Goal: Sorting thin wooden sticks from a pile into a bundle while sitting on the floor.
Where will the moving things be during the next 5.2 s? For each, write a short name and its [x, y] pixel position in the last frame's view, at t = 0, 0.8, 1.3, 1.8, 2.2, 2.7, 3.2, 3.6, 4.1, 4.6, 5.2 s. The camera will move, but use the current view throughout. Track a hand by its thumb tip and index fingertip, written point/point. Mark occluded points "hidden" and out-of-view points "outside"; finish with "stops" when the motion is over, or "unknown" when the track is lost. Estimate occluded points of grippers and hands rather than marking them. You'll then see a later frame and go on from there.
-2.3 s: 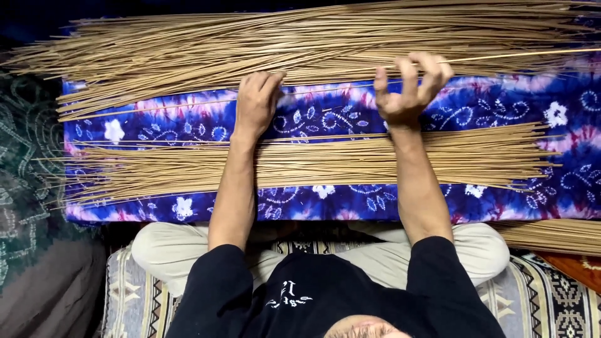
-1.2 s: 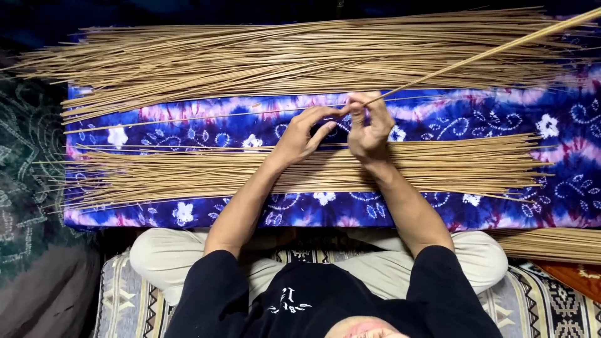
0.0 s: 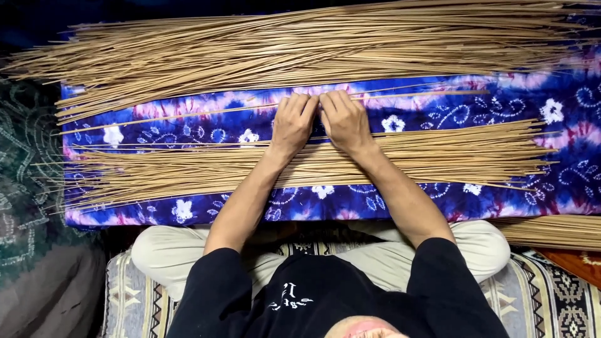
thin wooden stick: [286, 103] [312, 135] hidden hidden hidden hidden hidden hidden hidden hidden hidden
thin wooden stick: [265, 106] [265, 106] [265, 106] [256, 94] [260, 82] [296, 84] [313, 86] [321, 87] [310, 90] [339, 66] [347, 59]
left hand: [315, 102]/[318, 95] [278, 146]/[278, 144] [264, 113]/[262, 107] [257, 97]/[255, 93] [257, 88]/[253, 82] [246, 92]/[251, 83] [248, 99]/[258, 86] [254, 99]/[262, 89] [271, 103]/[283, 91] [277, 93]/[284, 81] [277, 94]/[284, 83]
right hand: [324, 103]/[321, 97] [357, 141]/[354, 136] [356, 107]/[355, 106] [352, 85]/[355, 84] [360, 73]/[357, 71] [339, 79]/[355, 73] [365, 72]/[371, 74] [370, 74]/[364, 67] [325, 97]/[332, 81] [338, 86]/[348, 68] [343, 81]/[347, 62]

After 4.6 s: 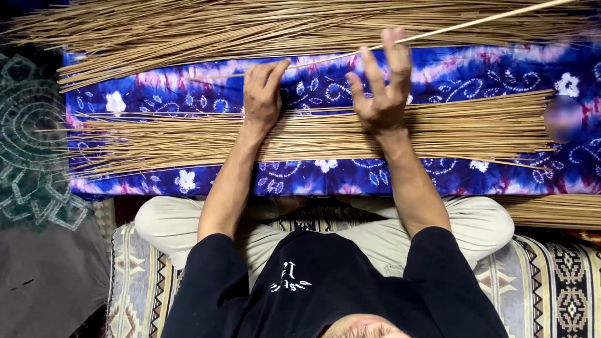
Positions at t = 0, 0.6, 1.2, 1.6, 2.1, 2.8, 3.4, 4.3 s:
thin wooden stick: [352, 54] [367, 43] [355, 40] [336, 43] [249, 96] [325, 111] hidden hidden
left hand: [280, 72]/[288, 59] [280, 74]/[287, 61] [334, 89]/[333, 73] [311, 86]/[305, 85] [267, 91]/[268, 84] [312, 120]/[309, 118] [329, 52]/[322, 38] [315, 53]/[307, 22]
right hand: [348, 67]/[361, 47] [354, 63]/[361, 43] [336, 91]/[324, 82] [345, 87]/[340, 94] [395, 107]/[386, 112] [375, 118]/[372, 114] [413, 40]/[410, 36] [415, 33]/[410, 33]

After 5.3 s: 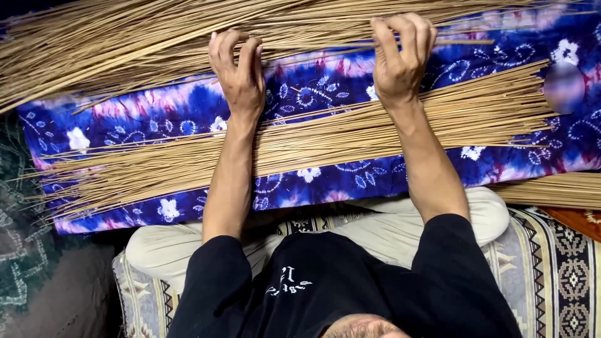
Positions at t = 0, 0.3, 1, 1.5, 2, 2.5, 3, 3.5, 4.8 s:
thin wooden stick: [329, 30] [342, 33] [321, 43] [322, 37] [321, 35] [321, 28] [327, 27] [316, 32] [247, 137]
left hand: [262, 43]/[260, 40] [265, 47]/[245, 45] [257, 49]/[235, 51] [229, 47]/[219, 45] [210, 41]/[206, 40] [247, 49]/[243, 42] [244, 44]/[246, 33] [262, 52]/[269, 40] [266, 128]/[254, 115]
right hand: [374, 22]/[372, 19] [385, 21]/[388, 19] [360, 39]/[365, 42] [382, 26]/[385, 26] [406, 27]/[415, 5] [332, 40]/outside [297, 61]/[312, 17] [324, 42]/outside [368, 114]/[357, 111]

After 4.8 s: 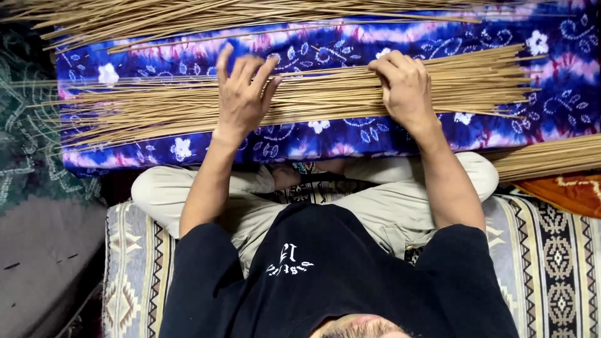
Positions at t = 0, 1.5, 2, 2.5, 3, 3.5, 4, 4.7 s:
thin wooden stick: [293, 28] [288, 2] outside outside outside [324, 2] [302, 11] [293, 18]
left hand: [283, 70]/[274, 53] [275, 19]/[254, 5] [273, 17]/outside [274, 19]/[252, 0] [265, 5]/outside outside [266, 19]/outside [244, 18]/[235, 19]
right hand: [380, 67]/[371, 64] outside outside outside outside [418, 13]/[412, 11] [400, 13]/[397, 18] [393, 12]/[398, 14]

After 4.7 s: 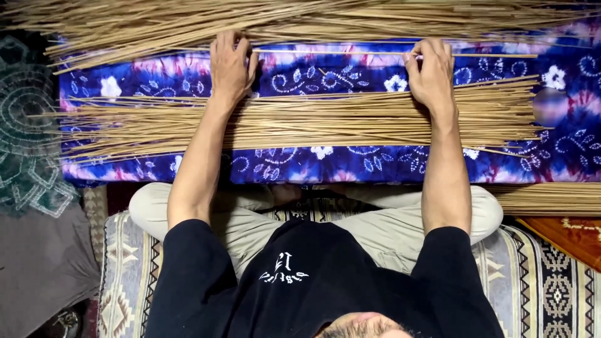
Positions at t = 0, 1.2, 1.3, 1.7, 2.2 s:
thin wooden stick: [305, 52] [301, 98] [303, 98] hidden hidden
left hand: [256, 51]/[247, 51] [255, 115]/[252, 113] [255, 116]/[253, 114] [242, 64]/[240, 56] [238, 60]/[239, 52]
right hand: [408, 55]/[413, 57] [380, 107]/[383, 108] [376, 107]/[380, 108] [351, 62]/[347, 53] [352, 47]/[353, 49]

